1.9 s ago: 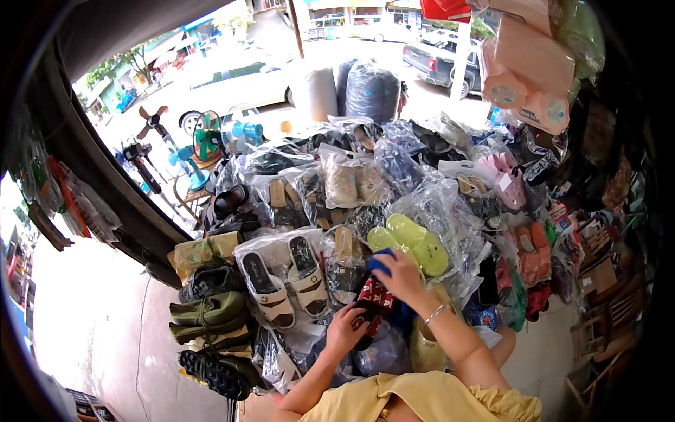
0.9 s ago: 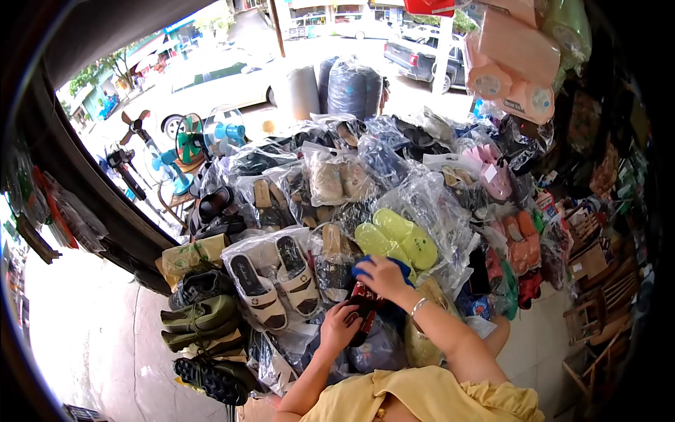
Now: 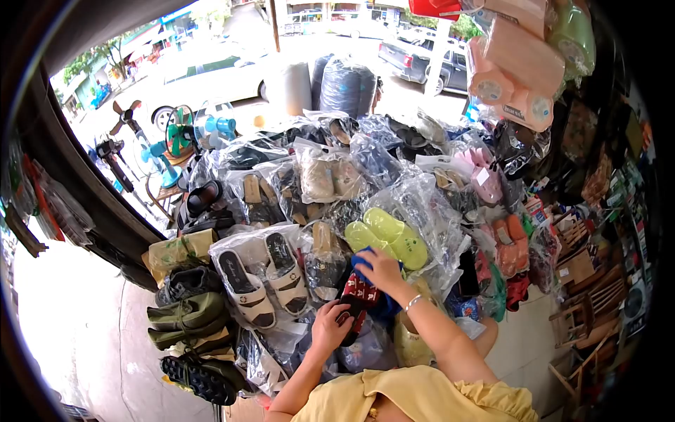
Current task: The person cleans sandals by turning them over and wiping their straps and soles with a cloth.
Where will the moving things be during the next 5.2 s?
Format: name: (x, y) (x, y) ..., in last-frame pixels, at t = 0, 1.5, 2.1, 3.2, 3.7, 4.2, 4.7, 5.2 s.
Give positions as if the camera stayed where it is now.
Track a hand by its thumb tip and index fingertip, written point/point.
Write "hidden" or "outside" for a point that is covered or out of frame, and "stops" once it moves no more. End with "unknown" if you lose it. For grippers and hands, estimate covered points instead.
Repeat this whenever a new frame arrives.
black slide sandal with red patterned strap: (356, 296) (347, 313) (336, 292) (335, 301) (338, 300) (341, 298) (333, 303) (334, 302)
blue cloth: (369, 266) (371, 275) (421, 236) (392, 274) (400, 262) (395, 257) (389, 271) (384, 286)
left hand: (350, 319)/(345, 306) (351, 325)/(342, 306) (339, 329)/(324, 304) (337, 331)/(325, 305) unknown
right hand: (356, 265)/(358, 254) (345, 293)/(343, 279) (415, 235)/(423, 215) (347, 291)/(348, 278) (352, 264)/(351, 255) (356, 249)/(354, 238) (345, 288)/(344, 281) (340, 309)/(335, 301)

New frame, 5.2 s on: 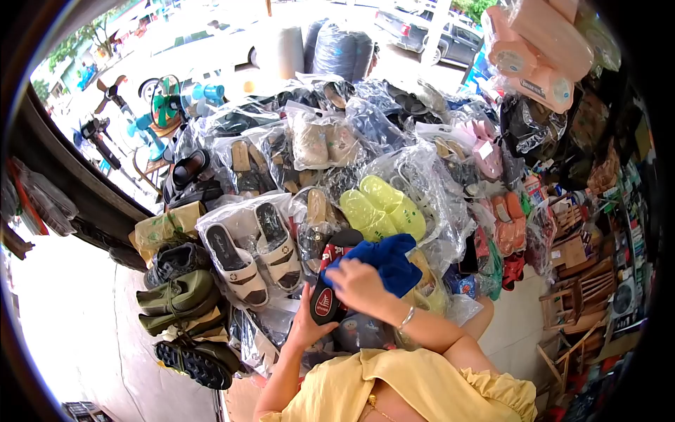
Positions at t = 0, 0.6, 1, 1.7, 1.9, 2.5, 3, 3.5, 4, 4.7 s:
blue cloth: (384, 262) (370, 291) (374, 289) (370, 294) (368, 272) (383, 261) (392, 254) (387, 257) (375, 272) (370, 252)
right hand: (336, 286)/(331, 278) (325, 338)/(315, 330) (324, 324)/(317, 314) (325, 342)/(315, 335) (371, 268)/(366, 253) (336, 301)/(334, 294) (343, 266)/(341, 256) (342, 278)/(341, 272) (334, 309)/(330, 301) (357, 262)/(357, 238)

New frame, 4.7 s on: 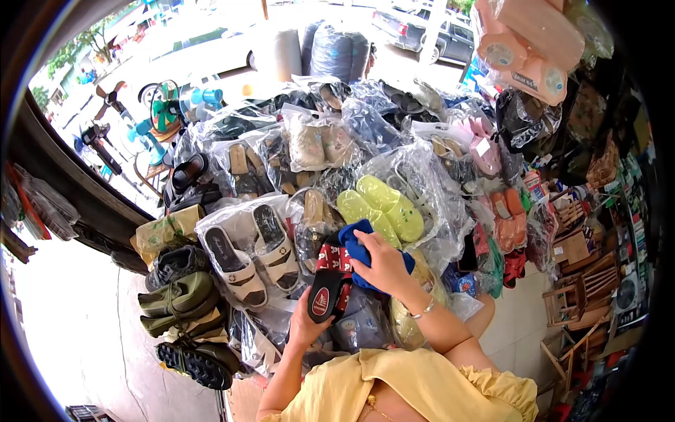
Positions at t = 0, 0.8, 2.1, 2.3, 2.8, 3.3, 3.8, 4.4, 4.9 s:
blue cloth: (365, 251) (382, 277) (441, 266) (357, 287) (367, 291) (375, 289) (365, 300) (361, 300) (364, 290)
right hand: (352, 262)/(352, 237) (335, 296)/(334, 277) (557, 194)/(574, 185) (360, 224)/(355, 210) (330, 296)/(335, 287) (336, 271)/(339, 262) (346, 249)/(336, 239) (343, 252)/(332, 242) (328, 308)/(316, 300)

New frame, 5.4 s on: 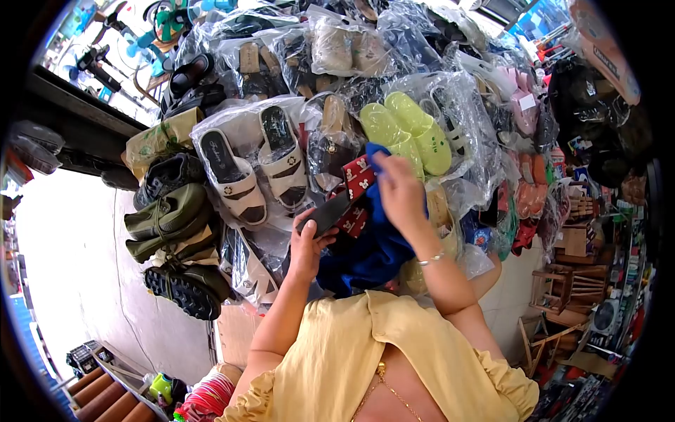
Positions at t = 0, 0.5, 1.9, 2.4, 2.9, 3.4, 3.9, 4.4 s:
black slide sandal with red patterned strap: (340, 200) (335, 202) (336, 191) (336, 192) (342, 182) (346, 182) (338, 180) (342, 195)
blue cloth: (374, 241) (373, 242) (379, 230) (377, 240) (385, 233) (389, 226) (380, 230) (371, 247)
left hand: (308, 220)/(312, 209) (303, 219)/(313, 210) (299, 215)/(333, 221) (302, 216)/(333, 224) (300, 219)/(332, 226) (310, 219)/(331, 213) (289, 205)/(330, 214) (323, 211)/(342, 217)
right hand: (385, 176)/(377, 156) (366, 189)/(365, 163) (375, 171)/(368, 145) (354, 195)/(348, 169) (341, 223)/(327, 199) (332, 260)/(321, 250) (368, 244)/(356, 239) (360, 203)/(349, 190)

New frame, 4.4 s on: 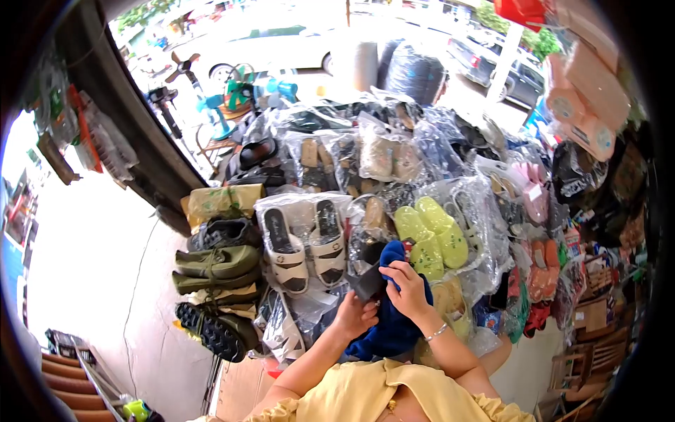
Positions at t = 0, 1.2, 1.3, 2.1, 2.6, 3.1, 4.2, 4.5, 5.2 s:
black slide sandal with red patterned strap: (373, 277) (369, 291) (366, 294) (379, 302) (381, 290) (384, 285) (381, 284) (376, 287) (378, 280)
blue cloth: (392, 316) (398, 315) (397, 312) (392, 278) (410, 277) (412, 299) (405, 310) (403, 311) (398, 316)
left hand: (356, 289)/(371, 294) (332, 300)/(351, 289) (328, 300)/(347, 297) (383, 326)/(369, 289) (368, 283)/(374, 265) (360, 266)/(392, 272) (353, 264)/(393, 275) (352, 263)/(391, 274) (349, 262)/(387, 262)
right hand: (388, 282)/(380, 271) (421, 263)/(413, 246) (414, 272)/(406, 256) (408, 273)/(396, 260) (437, 254)/(433, 235) (405, 234)/(412, 227) (407, 250)/(399, 243) (390, 272)/(382, 267) (397, 292)/(388, 281)

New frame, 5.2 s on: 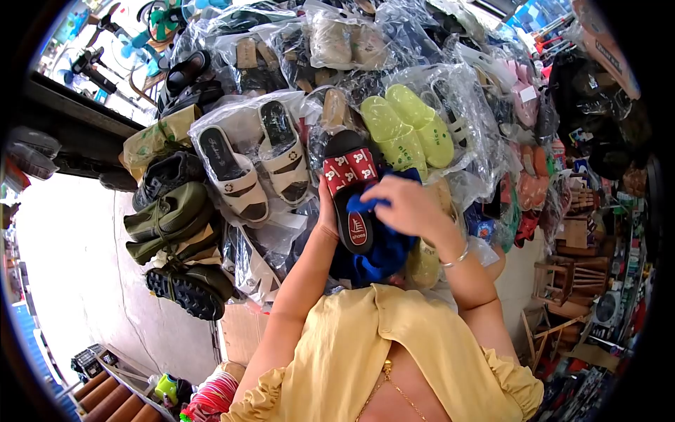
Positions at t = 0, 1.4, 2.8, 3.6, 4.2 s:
left hand: (312, 173)/(360, 166) (311, 176)/(357, 169) (323, 177)/(359, 172) (326, 177)/(353, 172) (331, 180)/(352, 178)
right hand: (378, 207)/(365, 193) (369, 204)/(363, 179) (369, 206)/(359, 192) (361, 205)/(360, 185) (357, 192)/(355, 190)

